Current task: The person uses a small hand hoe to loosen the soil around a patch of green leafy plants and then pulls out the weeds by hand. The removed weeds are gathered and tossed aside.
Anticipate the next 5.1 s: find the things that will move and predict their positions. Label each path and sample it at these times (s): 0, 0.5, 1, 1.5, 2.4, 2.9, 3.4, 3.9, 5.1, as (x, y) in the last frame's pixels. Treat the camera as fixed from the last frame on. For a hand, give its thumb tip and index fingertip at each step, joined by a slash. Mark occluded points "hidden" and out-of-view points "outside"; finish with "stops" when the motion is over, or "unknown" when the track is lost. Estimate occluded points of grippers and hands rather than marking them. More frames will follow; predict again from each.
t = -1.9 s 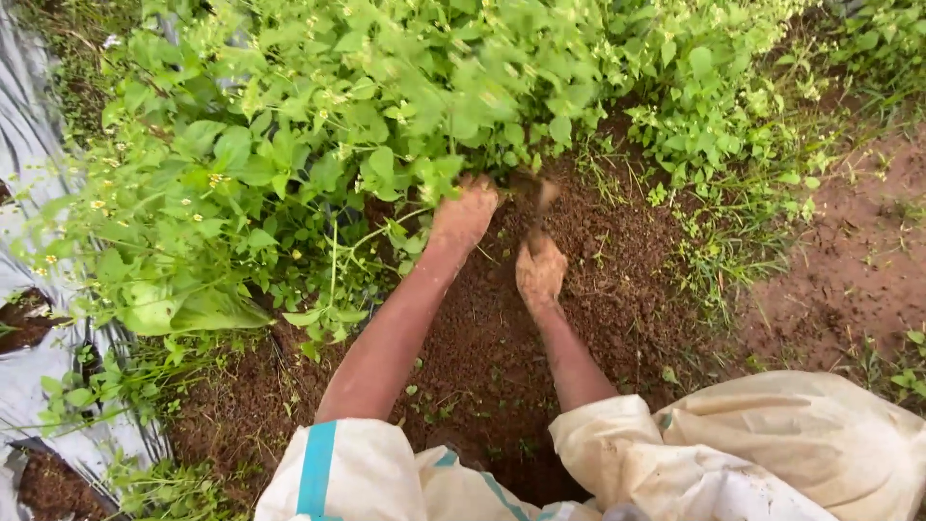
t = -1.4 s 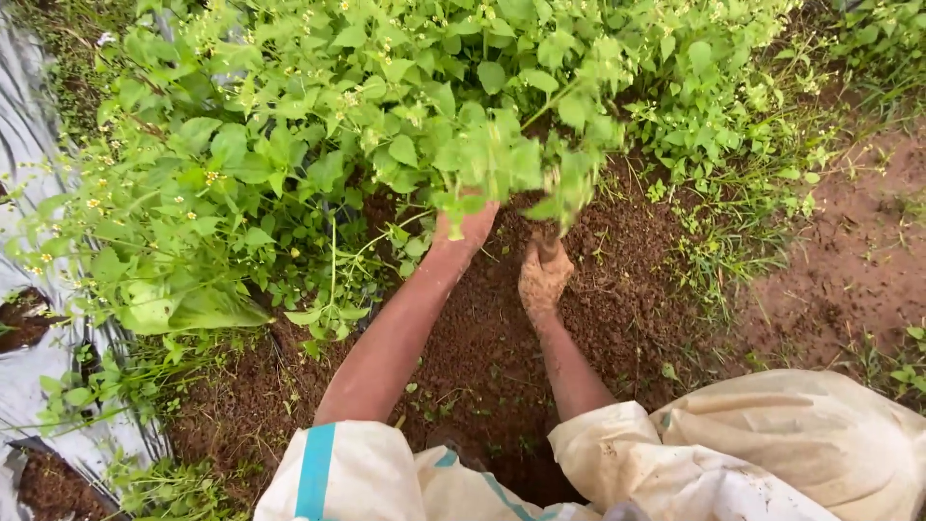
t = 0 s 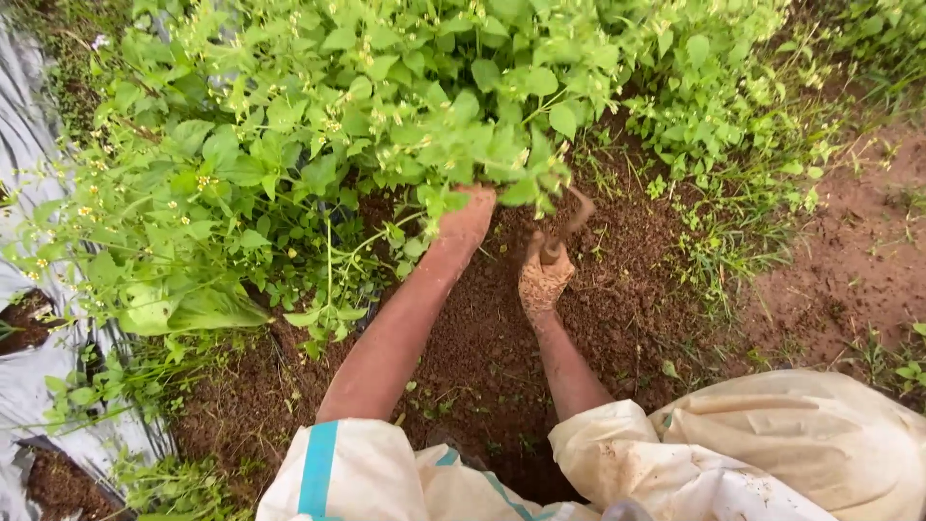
small hand hoe: (572, 223) (549, 207) (624, 239) (653, 275) (659, 271) (584, 191) (622, 194) (605, 193) (655, 213)
bunch of leafy weeds: (470, 156) (454, 175) (490, 254) (516, 160) (510, 223) (393, 259) (400, 272) (391, 266) (386, 269)
left hand: (478, 205)/(476, 213) (493, 220)/(495, 216) (525, 226)/(554, 234) (558, 196)/(560, 202) (521, 224)/(529, 217) (474, 233)/(470, 241) (523, 260)/(514, 251) (468, 283)/(456, 244) (458, 226)/(460, 239)
right hand: (535, 238)/(534, 255) (514, 241)/(516, 243) (569, 250)/(579, 276) (616, 272)/(603, 277) (616, 263)/(604, 273) (566, 216)/(551, 232) (598, 215)/(576, 219) (540, 217)/(530, 227) (593, 229)/(580, 220)

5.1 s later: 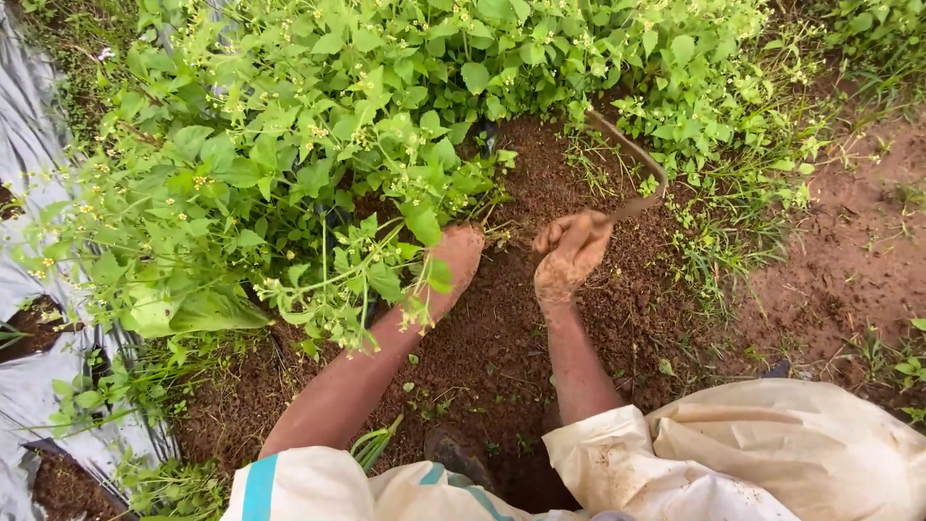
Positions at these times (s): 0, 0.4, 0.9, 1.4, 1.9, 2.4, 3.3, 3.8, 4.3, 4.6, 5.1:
small hand hoe: (648, 198) (587, 186) (561, 203) (570, 181) (559, 190) (625, 205) (620, 214) (625, 218) (608, 217) (602, 199) (563, 204)
bunch of leafy weeds: (388, 263) (389, 265) (398, 264) (406, 260) (420, 215) (422, 216) (420, 194) (422, 205) (427, 209) (411, 203) (431, 230)
left hand: (458, 221)/(460, 234) (449, 210)/(451, 218) (449, 211)/(451, 213) (455, 229)/(469, 231) (502, 217)/(504, 193) (480, 242)/(481, 249) (453, 216)/(459, 222) (457, 222)/(463, 229) (460, 226)/(465, 236) (443, 219)/(441, 229) (470, 237)/(465, 251)
right hand: (587, 216)/(575, 208) (559, 209)/(543, 224) (546, 211)/(535, 233) (563, 214)/(554, 215) (542, 207)/(540, 231) (570, 239)/(560, 226) (561, 236)/(546, 239) (553, 241)/(555, 228) (547, 234)/(548, 235) (551, 232)/(553, 237) (541, 247)/(528, 252)

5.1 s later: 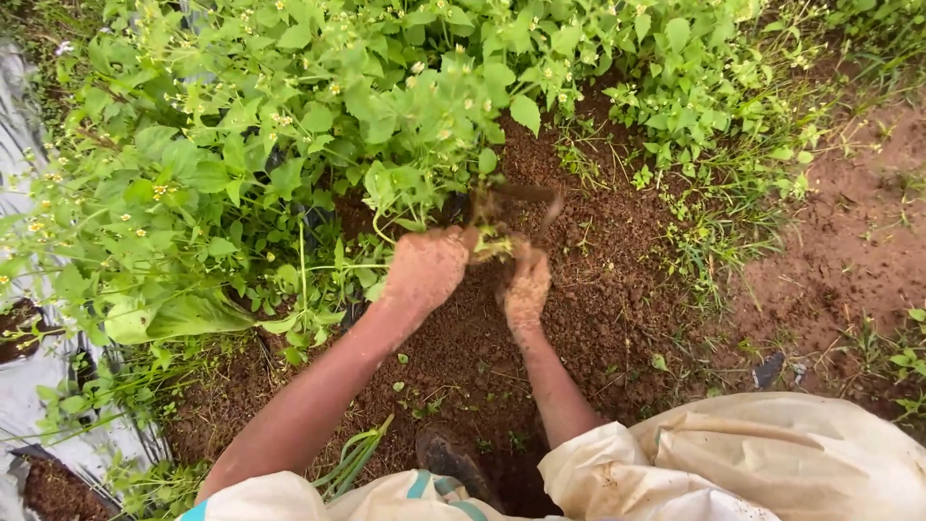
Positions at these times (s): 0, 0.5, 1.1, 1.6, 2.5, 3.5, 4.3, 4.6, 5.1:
small hand hoe: (548, 214) (608, 218) (579, 256) stops
bunch of leafy weeds: (412, 239) (409, 256) (409, 289) (429, 281) (416, 312) stops
left hand: (454, 246)/(449, 260) (431, 262)/(462, 250) (444, 297)/(454, 299) (465, 290)/(449, 303) (461, 315)/(465, 290) (462, 311)/(467, 289) (465, 309)/(469, 287) stops
right hand: (530, 250)/(517, 254) (592, 221)/(575, 236) (549, 229)/(574, 213) (561, 175)/(562, 173) (492, 174)/(500, 147) (592, 171)/(593, 172) (551, 138)/(565, 148) (496, 192)/(493, 186) (507, 176)/(501, 167)

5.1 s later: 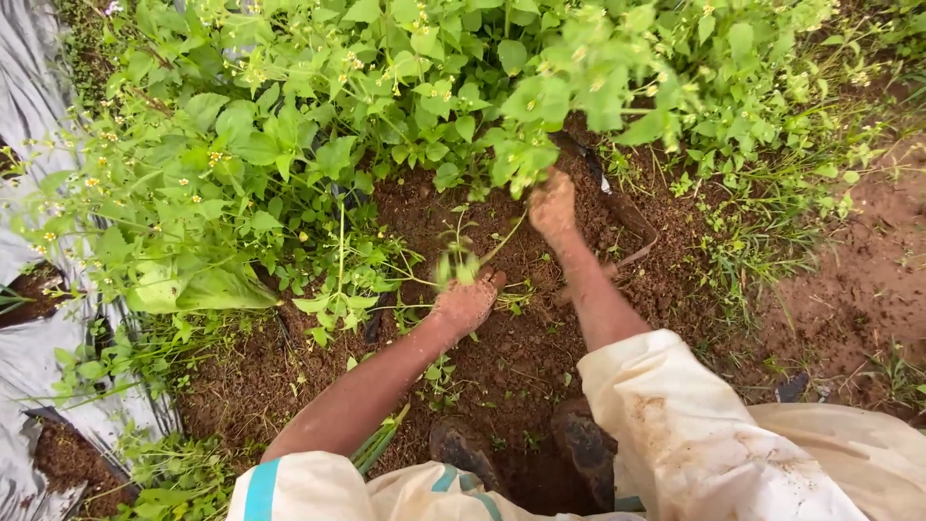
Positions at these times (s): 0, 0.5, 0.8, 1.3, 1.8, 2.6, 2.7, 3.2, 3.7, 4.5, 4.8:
bunch of leafy weeds: (446, 304) (454, 298) (457, 310) (443, 317) (433, 310) (430, 306) (438, 307) (456, 333) (449, 336) (453, 335) (462, 322)
left hand: (490, 301)/(493, 283) (485, 292)/(477, 293) (466, 220)/(466, 238) (457, 223)/(481, 244) (483, 320)/(477, 310) (485, 320)/(481, 307) (485, 302)/(480, 304) (498, 281)/(484, 289) (496, 268)/(485, 288) (485, 259)/(486, 278) (491, 244)/(470, 263)
right hand: (541, 176)/(535, 166) (623, 190)/(611, 186) (498, 235)/(495, 230) (468, 266)/(466, 246) (497, 182)/(516, 170) (575, 222)/(552, 232) (581, 224)/(559, 223) (485, 274)/(484, 234) (482, 170)/(482, 150) (509, 202)/(511, 197) (479, 239)/(484, 233)

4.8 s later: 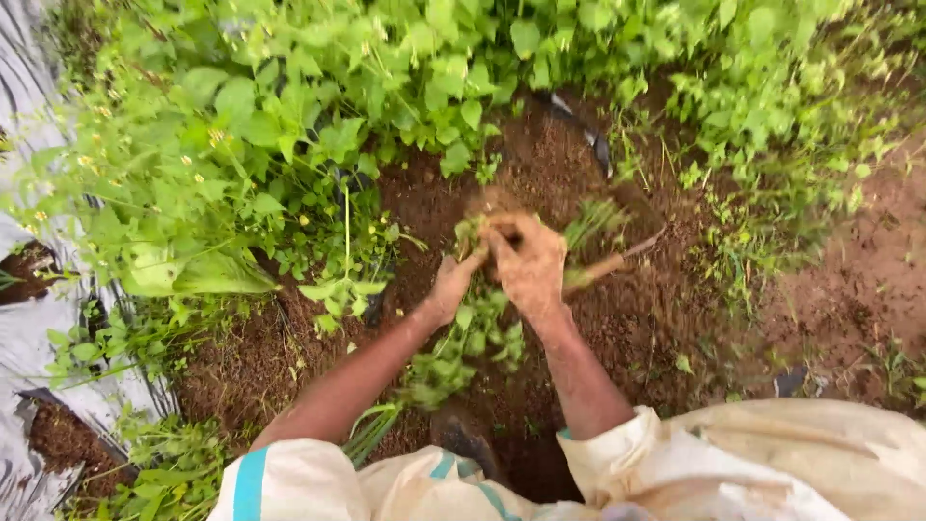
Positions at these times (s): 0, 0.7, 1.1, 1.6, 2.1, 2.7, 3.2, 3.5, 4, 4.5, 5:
left hand: (497, 240)/(474, 259) (476, 260)/(481, 284) (478, 261)/(482, 281) (475, 262)/(479, 281) (481, 256)/(487, 275) (484, 267)/(467, 295) (457, 263)/(460, 281) (480, 261)/(487, 278) (484, 259)/(494, 284) (486, 286)/(491, 266) (469, 274)/(488, 269)
right hand: (485, 235)/(490, 229) (481, 199)/(497, 194) (496, 192)/(499, 205) (476, 183)/(465, 204) (480, 179)/(482, 188) (482, 265)/(485, 272) (461, 188)/(474, 171) (459, 161)/(464, 156) (464, 174)/(464, 170) (463, 175)/(467, 178) (469, 170)/(476, 160)

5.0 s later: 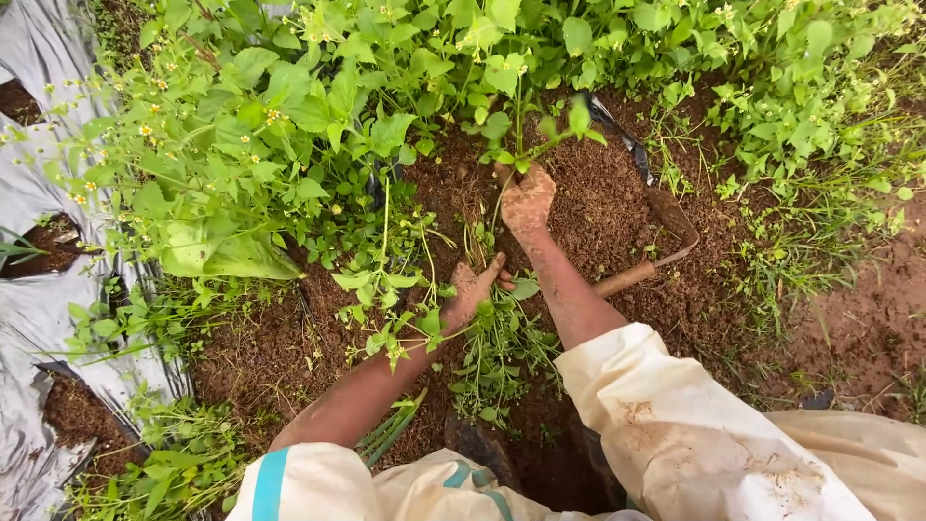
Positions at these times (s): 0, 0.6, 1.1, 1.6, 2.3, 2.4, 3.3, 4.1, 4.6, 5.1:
small hand hoe: (667, 259) (667, 259) (667, 259) (667, 259) (667, 259) (667, 259) (667, 259) (667, 259) (670, 258) (698, 235)
bunch of leafy weeds: (489, 330) (492, 315) (496, 325) (497, 316) (500, 273) (502, 274) (499, 288) (484, 302) (523, 262) (487, 274)
left hand: (490, 267)/(510, 263) (493, 244)/(503, 259) (506, 248)/(501, 274) (508, 232)/(510, 257) (478, 201)/(481, 220) (477, 201)/(487, 210) (516, 213)/(506, 237) (497, 233)/(496, 212) (487, 159)/(498, 187) (510, 192)/(507, 213)
right hand: (501, 161)/(509, 151) (507, 256)/(495, 252) (483, 174)/(495, 173) (511, 251)/(502, 245) (517, 174)/(517, 166) (516, 177)/(514, 165) (532, 179)/(531, 190) (517, 236)/(506, 225) (646, 259)/(655, 282) (670, 240)/(649, 242)

